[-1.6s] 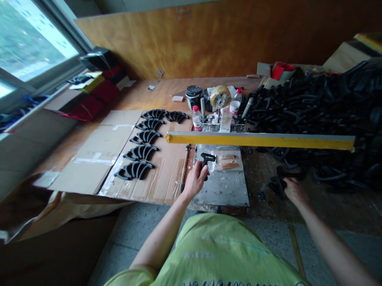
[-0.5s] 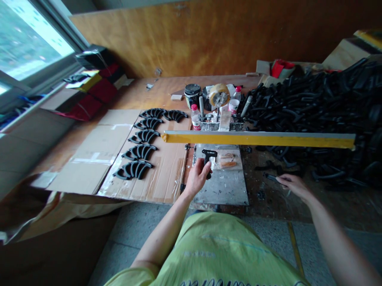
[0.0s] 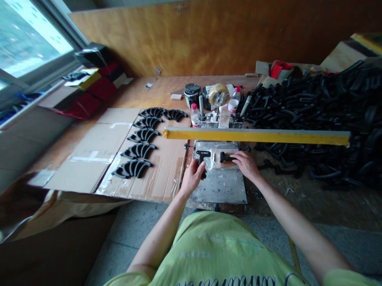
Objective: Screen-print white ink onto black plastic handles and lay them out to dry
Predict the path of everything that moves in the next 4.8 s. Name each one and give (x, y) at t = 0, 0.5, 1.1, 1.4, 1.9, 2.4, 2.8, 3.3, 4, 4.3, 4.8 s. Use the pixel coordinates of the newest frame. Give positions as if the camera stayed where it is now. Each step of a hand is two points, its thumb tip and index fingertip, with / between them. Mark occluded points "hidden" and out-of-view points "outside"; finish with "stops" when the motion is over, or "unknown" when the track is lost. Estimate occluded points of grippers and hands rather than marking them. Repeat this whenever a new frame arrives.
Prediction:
black plastic handle: (202, 159) (173, 164) (174, 168) stops
left hand: (204, 163)/(203, 167) (177, 165)/(176, 170) (217, 171)/(211, 153) (219, 171)/(213, 155) (218, 170)/(213, 156) (216, 171)/(212, 152) (216, 171)/(215, 152) (215, 171)/(215, 154) (215, 171)/(216, 150) stops
right hand: (234, 159)/(230, 157) (226, 162)/(222, 154) (228, 170)/(224, 151) (228, 170)/(225, 152) (227, 170)/(227, 154) (228, 170)/(225, 151) stops

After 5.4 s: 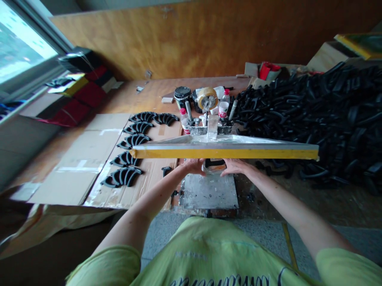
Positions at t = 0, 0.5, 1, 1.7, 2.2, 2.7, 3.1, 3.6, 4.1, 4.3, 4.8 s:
yellow-edged screen printing frame: (224, 149) (224, 149) (224, 149) (224, 145) (211, 182) (210, 180) (210, 181) (223, 146) stops
small wooden squeegee: (213, 126) (213, 126) (213, 126) (213, 126) (212, 137) (209, 167) (209, 165) (210, 124) stops
black plastic handle: (214, 163) (214, 163) (213, 163) (214, 163) (214, 163) (214, 163) (214, 163) (214, 163) (197, 174) (188, 173) (170, 176)
left hand: (204, 176)/(209, 157) (207, 174)/(212, 157) (208, 174)/(203, 156) (164, 144)/(171, 138) (186, 176)/(182, 166) (187, 176)/(186, 170) (186, 176)/(186, 170) (167, 143)/(176, 139) (200, 174)/(203, 179) (191, 176)/(191, 182) unknown
right hand: (221, 177)/(214, 156) (218, 175)/(212, 161) (220, 175)/(215, 152) (234, 160)/(234, 147) (215, 143)/(213, 132) (215, 165)/(212, 168) (211, 164)/(209, 163) (239, 137)/(239, 135) (207, 178)/(205, 174) (241, 167)/(240, 164) (254, 166)/(251, 163)

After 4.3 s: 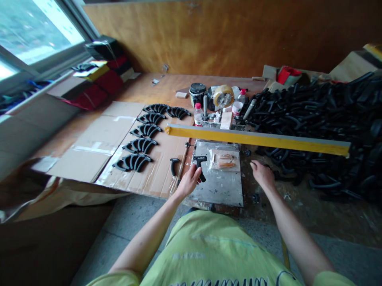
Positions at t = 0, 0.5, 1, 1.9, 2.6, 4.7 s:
yellow-edged screen printing frame: (249, 140) (249, 140) (249, 140) (221, 174) (220, 174) (229, 163)
small wooden squeegee: (226, 120) (226, 120) (226, 120) (222, 142) (220, 152) (227, 126)
black plastic handle: (199, 164) (181, 166) (165, 168) stops
black plastic handle: hidden hidden (221, 160) hidden hidden (160, 171)
right hand: (250, 167)/(248, 165) (262, 168)/(259, 165) (230, 162)/(223, 159) (223, 145)/(222, 144) (219, 157)/(216, 153) (243, 153)/(239, 147)

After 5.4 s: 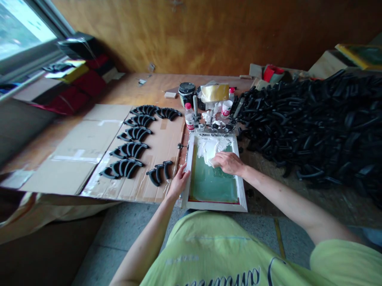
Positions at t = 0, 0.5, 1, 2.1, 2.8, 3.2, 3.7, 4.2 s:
yellow-edged screen printing frame: (215, 172) (215, 174) (231, 139) (229, 140) (219, 167) (214, 174) (214, 174) (220, 166)
small wooden squeegee: (214, 161) (214, 146) (220, 125) (220, 125) (220, 125) (215, 142) (213, 160) (219, 126)
black plastic handle: hidden hidden (217, 158) (148, 179) (148, 183) stops
left hand: (190, 171)/(188, 165) (190, 170)/(186, 163) (174, 132)/(183, 130) (156, 172)/(157, 179) (178, 153)/(188, 151) (190, 170)/(188, 163) (190, 170)/(187, 163) (175, 150)/(185, 150)
right hand: (220, 162)/(216, 163) (213, 151)/(209, 141) (231, 151)/(231, 146) (244, 153)/(241, 149) (243, 146)/(239, 144) (215, 145)/(213, 143) (218, 160)/(214, 162) (235, 126)/(234, 117)

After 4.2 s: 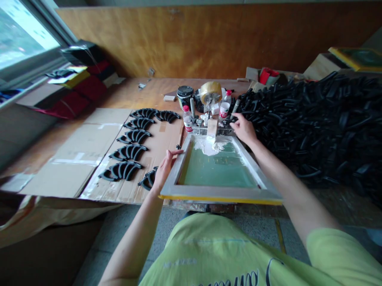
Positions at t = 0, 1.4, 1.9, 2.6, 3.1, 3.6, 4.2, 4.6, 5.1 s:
yellow-edged screen printing frame: (217, 167) (223, 138) (216, 167) (212, 173) (213, 175) (229, 138) (232, 133) stops
small wooden squeegee: (212, 130) (212, 130) (212, 130) (212, 162) (211, 142) (212, 121) stops
black plastic handle: hidden (215, 159) hidden hidden hidden (214, 159) (192, 177) (172, 185) (145, 178)
left hand: (172, 150)/(183, 151) (161, 156)/(165, 161) (176, 154)/(185, 154) (188, 170)/(186, 164) (185, 166)/(184, 161) (171, 132)/(181, 132) (193, 178)/(194, 184) (167, 187)/(171, 190) (136, 180)/(143, 179)
right hand: (231, 127)/(231, 119) (219, 161)/(216, 159) (238, 149)/(233, 143) (216, 162)/(214, 164) (211, 146)/(208, 137) (229, 153)/(228, 149) (196, 197)/(194, 190) (180, 198)/(176, 192) (154, 180)/(152, 180)

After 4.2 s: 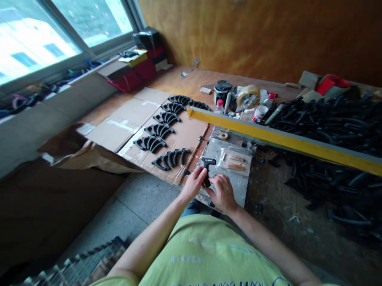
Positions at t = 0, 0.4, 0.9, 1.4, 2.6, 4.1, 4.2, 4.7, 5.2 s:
black plastic handle: (170, 159) (170, 159) (170, 159) (170, 159) (170, 159) (170, 159) (170, 159) (173, 152) (175, 151)
black plastic handle: (165, 161) (165, 161) (165, 161) (165, 161) (165, 161) (165, 161) (165, 161) (167, 152) (168, 150)
black plastic handle: (159, 164) (159, 164) (159, 164) (159, 164) (159, 164) (159, 164) (159, 164) (160, 153) (161, 151)
black plastic handle: (207, 168) (187, 169) (168, 156) (189, 148) (162, 171) (154, 163) stops
left hand: (208, 169)/(207, 175) (183, 168)/(185, 173) (160, 153)/(165, 155) (181, 146)/(184, 149) (161, 164)/(162, 168) (153, 160)/(154, 163) (160, 161)/(161, 159) (168, 157)/(169, 155) (171, 156)/(171, 153)
right hand: (206, 188)/(206, 181) (191, 183)/(189, 176) (173, 159)/(172, 159) (190, 165)/(188, 165) (186, 161)/(183, 159) (179, 159)/(180, 154) (177, 158)/(178, 153) (174, 160)/(176, 157) (175, 161)/(176, 155)

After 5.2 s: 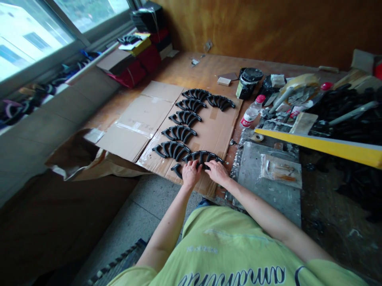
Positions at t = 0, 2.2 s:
black plastic handle: (216, 160) (231, 115)
black plastic handle: (209, 157) (226, 113)
black plastic handle: (202, 157) (222, 112)
black plastic handle: (195, 157) (217, 110)
black plastic handle: (188, 159) (213, 110)
right hand: (206, 170)/(205, 163) (282, 185)/(283, 173)

